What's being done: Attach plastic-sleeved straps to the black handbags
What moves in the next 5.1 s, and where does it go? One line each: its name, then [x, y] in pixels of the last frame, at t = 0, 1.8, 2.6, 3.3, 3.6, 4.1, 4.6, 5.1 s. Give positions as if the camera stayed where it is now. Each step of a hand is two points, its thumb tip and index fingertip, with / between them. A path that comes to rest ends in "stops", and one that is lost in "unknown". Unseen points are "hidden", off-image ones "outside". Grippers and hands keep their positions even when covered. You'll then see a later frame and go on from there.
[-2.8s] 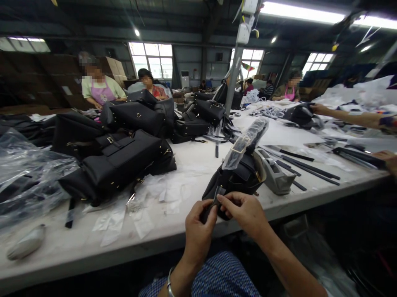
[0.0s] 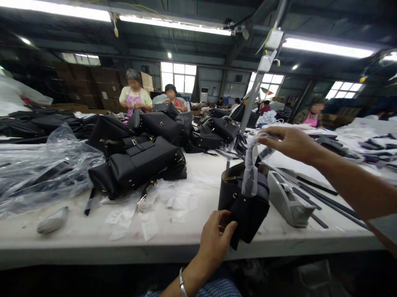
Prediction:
black handbag with wrapped handle: [244, 200] hidden [243, 196] [242, 195] [244, 194] [244, 190] [242, 193] [240, 195]
small clear plastic sleeve: hidden [212, 187] [205, 253] [217, 252] [232, 237] [234, 230] [237, 223] [239, 221]
left hand: [235, 224]/[232, 216] [212, 186]/[209, 176] [204, 255]/[204, 236] [225, 234]/[222, 228] [238, 218]/[233, 211] [239, 206]/[234, 200] [235, 222]/[237, 221] [232, 236]/[239, 228]

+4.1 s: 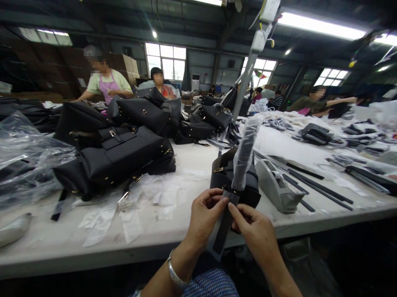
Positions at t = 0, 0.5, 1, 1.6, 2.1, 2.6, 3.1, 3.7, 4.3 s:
black handbag with wrapped handle: [234, 181] [232, 184] [230, 186] [232, 193] [234, 189] [234, 191] [235, 187] [232, 189] [230, 188]
small clear plastic sleeve: [223, 224] [226, 217] [229, 215] [226, 213] [227, 213] [226, 213] [228, 216] [228, 219] [234, 227]
left hand: [228, 199]/[224, 192] [224, 216]/[227, 214] [221, 232]/[228, 223] [226, 222]/[226, 224] [228, 223]/[228, 224] [228, 224]/[226, 223] [226, 226]/[228, 219] [224, 223]/[226, 243] [233, 231]/[234, 252]
right hand: [228, 205]/[229, 218] [229, 206]/[231, 221] [228, 210]/[231, 228] [265, 194]/[259, 199] [299, 173]/[294, 185] [301, 205]/[302, 210] [232, 213]/[232, 224] [233, 220]/[229, 224] [226, 223]/[222, 220]

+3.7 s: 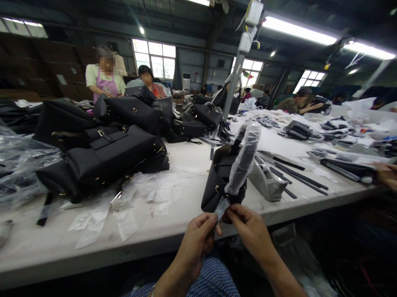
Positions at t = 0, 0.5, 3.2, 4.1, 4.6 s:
small clear plastic sleeve: [221, 210] [226, 216] hidden hidden hidden
black handbag with gold clasp: [109, 157] [109, 157] [140, 106] [237, 169] [215, 177]
left hand: [217, 213]/[219, 231] [225, 219]/[226, 238] [128, 113]/[128, 100] [220, 175]/[216, 158] [201, 179]/[197, 175]
right hand: [225, 210]/[222, 214] [219, 214]/[215, 212] [231, 190]/[216, 188] [236, 182]/[245, 163] [241, 170]/[237, 156]

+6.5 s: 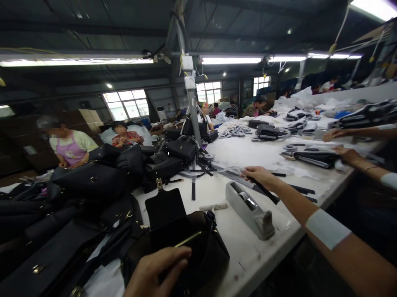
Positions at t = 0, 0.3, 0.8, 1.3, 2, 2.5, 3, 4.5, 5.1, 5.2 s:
black handbag with gold clasp: [180, 252] [165, 268] [165, 268] [165, 268] [165, 268] [165, 268] [165, 268] [157, 244] [176, 259] [177, 259]
black strap in plastic sleeve: [245, 177] [245, 226] [123, 280] outside outside outside outside outside outside outside
left hand: [190, 258]/[195, 250] [204, 205]/[221, 213] [3, 240]/[36, 211] unknown
right hand: [240, 172]/[239, 176] [236, 219]/[228, 215] outside outside outside outside/[192, 295] outside [176, 219]/[178, 205] [196, 294]/[186, 274] [199, 296]/[190, 277]

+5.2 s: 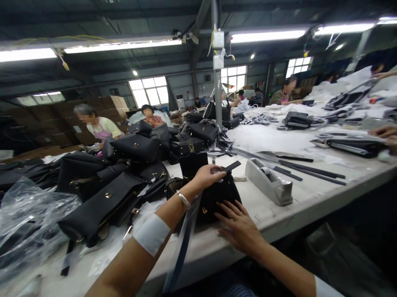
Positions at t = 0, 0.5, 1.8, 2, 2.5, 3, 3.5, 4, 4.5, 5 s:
black handbag with gold clasp: [208, 196] [214, 199] [213, 203] [214, 205] [218, 205] [221, 205] [223, 206] [224, 208] [221, 210] [221, 211]
black strap in plastic sleeve: [191, 216] [205, 213] [183, 240] [183, 240] [186, 228] [187, 215] [194, 216] [200, 213] [198, 220] [193, 227]
left hand: [228, 174]/[224, 172] [235, 179]/[233, 185] [215, 216]/[221, 208] [208, 212]/[216, 206] [221, 193]/[218, 202] [229, 187]/[220, 191] [236, 188]/[225, 190] [237, 191]/[228, 197] [233, 195]/[223, 201] [232, 201]/[227, 186]
right hand: [222, 227]/[215, 215] [235, 182]/[230, 170] [237, 201]/[234, 188] [237, 201]/[234, 188] [234, 197]/[233, 187] [234, 195]/[239, 177] [231, 196]/[236, 179] [229, 197]/[236, 180] [228, 199]/[232, 184] [232, 198]/[230, 191]

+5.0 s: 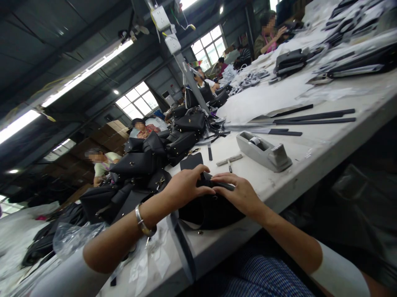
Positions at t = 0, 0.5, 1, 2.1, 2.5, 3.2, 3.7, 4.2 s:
black strap in plastic sleeve: [179, 229] [177, 237] [178, 235] [181, 237] [181, 230] [185, 223] [184, 225] [185, 226]
left hand: [214, 191]/[209, 176] [214, 193]/[214, 184] [213, 194]/[212, 187] [214, 190]/[213, 186] [212, 186]/[206, 186] [213, 192]/[209, 190] [209, 192]/[206, 191] [207, 200]/[205, 191]
right hand: [214, 188]/[211, 182] [214, 187]/[218, 191] [249, 188]/[250, 191] [216, 189]/[215, 187] [214, 187]/[215, 189] [214, 185]/[215, 188] [212, 186]/[212, 187] [218, 202]/[211, 203]

